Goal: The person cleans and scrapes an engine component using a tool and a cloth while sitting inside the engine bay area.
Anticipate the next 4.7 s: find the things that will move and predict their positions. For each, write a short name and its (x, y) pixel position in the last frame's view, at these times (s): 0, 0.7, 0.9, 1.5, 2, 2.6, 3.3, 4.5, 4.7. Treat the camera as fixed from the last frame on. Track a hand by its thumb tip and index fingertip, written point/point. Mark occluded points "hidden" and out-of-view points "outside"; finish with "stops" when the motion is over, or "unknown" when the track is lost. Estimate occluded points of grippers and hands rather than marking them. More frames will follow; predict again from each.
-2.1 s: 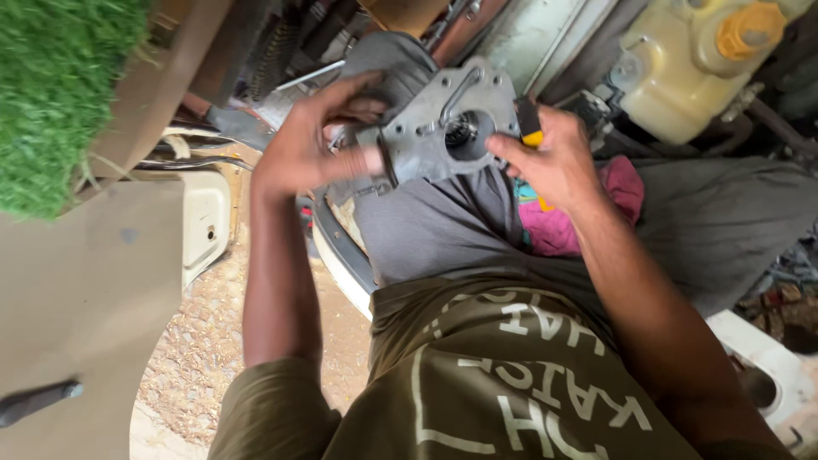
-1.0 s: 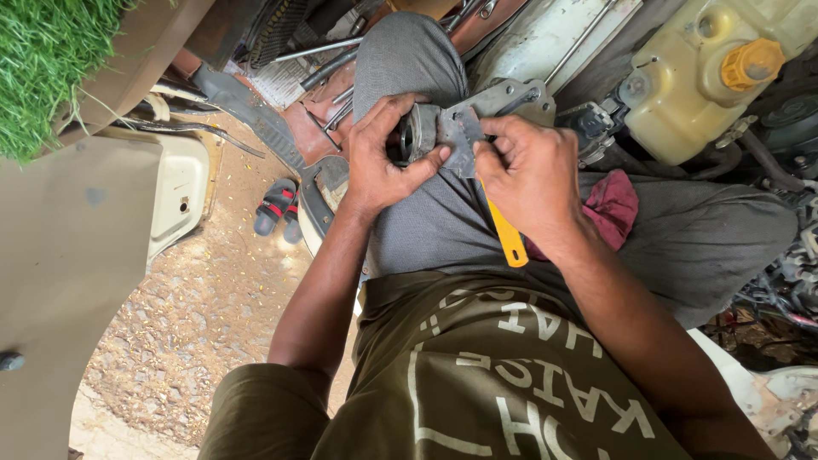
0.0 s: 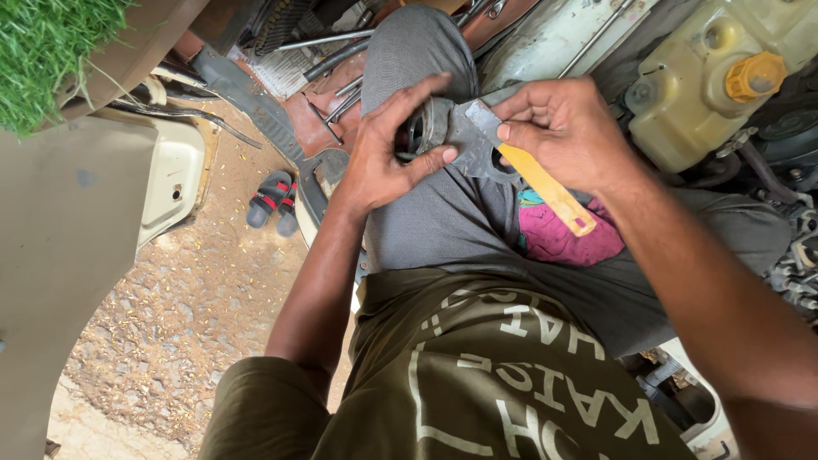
grey metal engine housing: (465, 135) (471, 121) (473, 116) (494, 128) (500, 124) (502, 124) (496, 129) (522, 162) (513, 170)
yellow scraper blade: (534, 176) (514, 183) (513, 181) (576, 156) (604, 213) (599, 169) hidden hidden (575, 143)
left hand: (454, 158)/(446, 88) (437, 150)/(458, 103) (435, 149)/(462, 111) (442, 140)/(447, 80) (442, 117)/(438, 86) (441, 116)/(442, 90) (439, 126)/(440, 93) (535, 141)/(555, 113) (536, 148)/(550, 120)
right hand: (501, 131)/(493, 119) (484, 134)/(482, 122) (485, 137)/(483, 123) (569, 112)/(574, 94) (587, 180)/(596, 163) (574, 178)/(577, 155) (579, 143)/(579, 109) (568, 170)/(564, 144) (568, 170)/(561, 148)

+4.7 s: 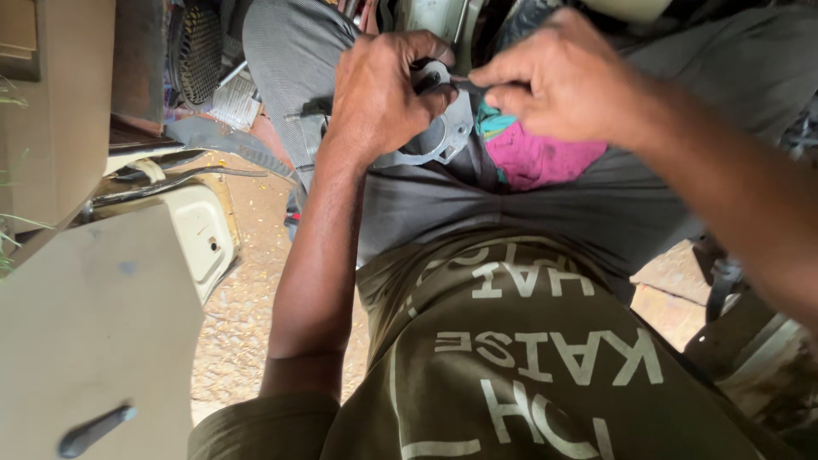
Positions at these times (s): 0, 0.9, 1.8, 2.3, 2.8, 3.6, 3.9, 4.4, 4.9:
grey metal engine housing: (435, 128) (438, 126) (427, 110) (424, 103) (415, 89) (440, 39) (456, 9) outside outside
yellow scraper blade: (463, 79) (626, 118) outside outside outside outside outside stops
pink and teal cloth: (539, 151) (539, 151) (539, 151) (539, 151) (539, 151) (539, 151) (542, 141) (520, 56) (546, 55)
left hand: (447, 91)/(444, 54) (468, 53)/(437, 64) (428, 32)/(437, 20) (423, 26)/(433, 16) (421, 14)/(414, 14) (385, 5)/outside outside outside (435, 12)/outside
right hand: (494, 97)/(477, 75) (565, 50)/(562, 25) outside outside outside outside (559, 154)/(554, 144) (540, 105)/(572, 52) (557, 71)/(574, 31)

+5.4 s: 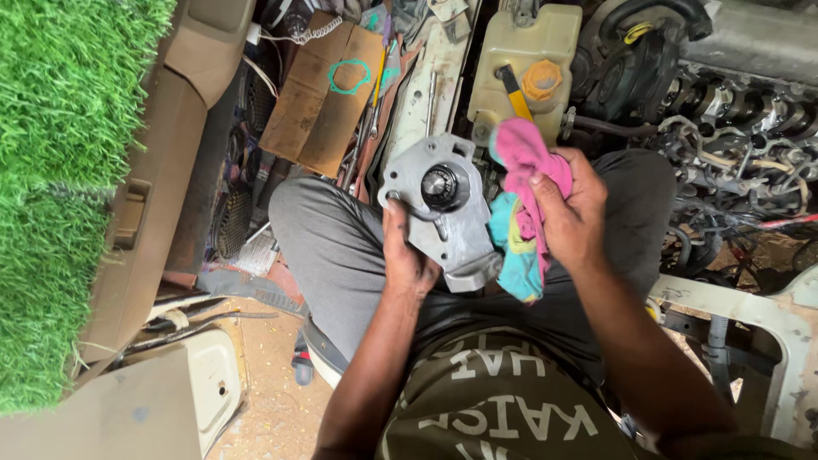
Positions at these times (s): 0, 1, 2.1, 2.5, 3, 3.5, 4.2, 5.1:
grey metal engine housing: (442, 207) (473, 243) (456, 191) (450, 216) (393, 189) (384, 195) (333, 199) (372, 187)
pink and teal cloth: (527, 199) (500, 137) (503, 221) (526, 274) (495, 251) (510, 228) (510, 228) (494, 265)
left hand: (390, 202)/(411, 177) (416, 212)/(449, 184) (385, 213)/(432, 222) (385, 198)/(424, 173) (334, 183)/(359, 156) (328, 184)/(350, 158) (315, 196)/(338, 167) (314, 183)/(335, 154)
right hand: (537, 172)/(539, 160) (500, 132)/(505, 118) (448, 276)/(421, 234) (547, 289)/(536, 281) (519, 286)/(500, 271) (594, 344)/(568, 313) (354, 296)/(328, 276) (498, 284)/(492, 263)

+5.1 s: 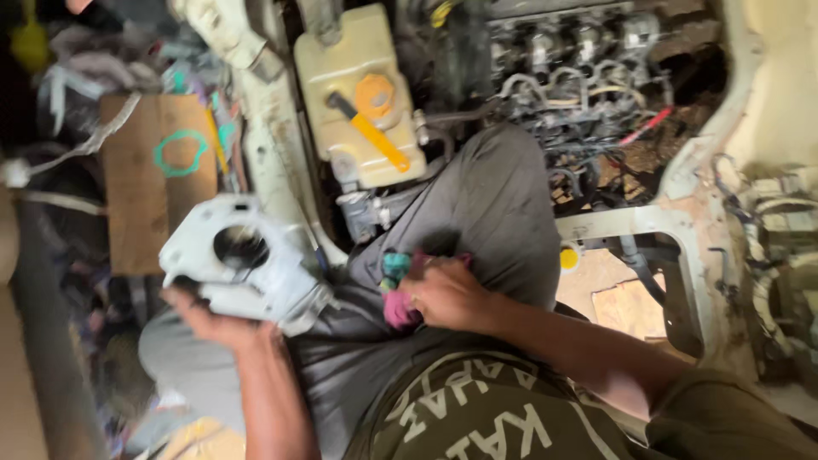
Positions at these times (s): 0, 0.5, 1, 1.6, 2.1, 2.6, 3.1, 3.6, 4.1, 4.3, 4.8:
grey metal engine housing: (245, 266) (297, 255) (306, 254) (317, 256) (306, 245) (307, 247) (293, 243) (286, 216) (304, 228) (306, 229) (282, 235)
pink and teal cloth: (404, 289) (412, 300) (392, 253) (372, 249) (429, 333) (404, 293) (392, 293) (242, 347) (246, 328) (249, 332) (395, 375)
left hand: (172, 292)/(188, 249) (232, 267)/(242, 235) (246, 263)/(257, 225) (255, 264)/(269, 228) (240, 257)/(246, 217) (225, 269)/(250, 220) (209, 281)/(235, 218) (248, 269)/(280, 230) (271, 256)/(290, 241) (274, 254)/(289, 247) (207, 261)/(226, 217)
right hand: (414, 305)/(401, 287) (430, 306)/(437, 293) (394, 200)/(381, 189) (335, 202)/(333, 191) (443, 358)/(454, 347) (420, 259)/(430, 243) (397, 284)/(379, 269) (274, 326)/(241, 271) (267, 309)/(235, 289) (262, 313)/(226, 294) (392, 345)/(363, 339)

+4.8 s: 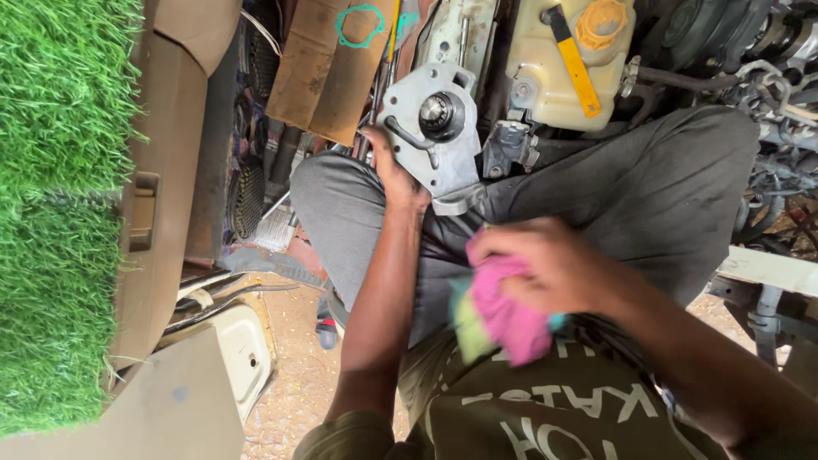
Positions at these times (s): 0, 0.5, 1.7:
yellow scraper blade: (574, 61) (574, 61) (534, 178)
pink and teal cloth: (504, 307) (533, 243) (533, 243)
left hand: (365, 129)/(392, 95) (373, 130)/(398, 101) (383, 123)/(405, 93)
right hand: (511, 279)/(486, 260) (588, 127)/(599, 128) (539, 196)/(518, 176)

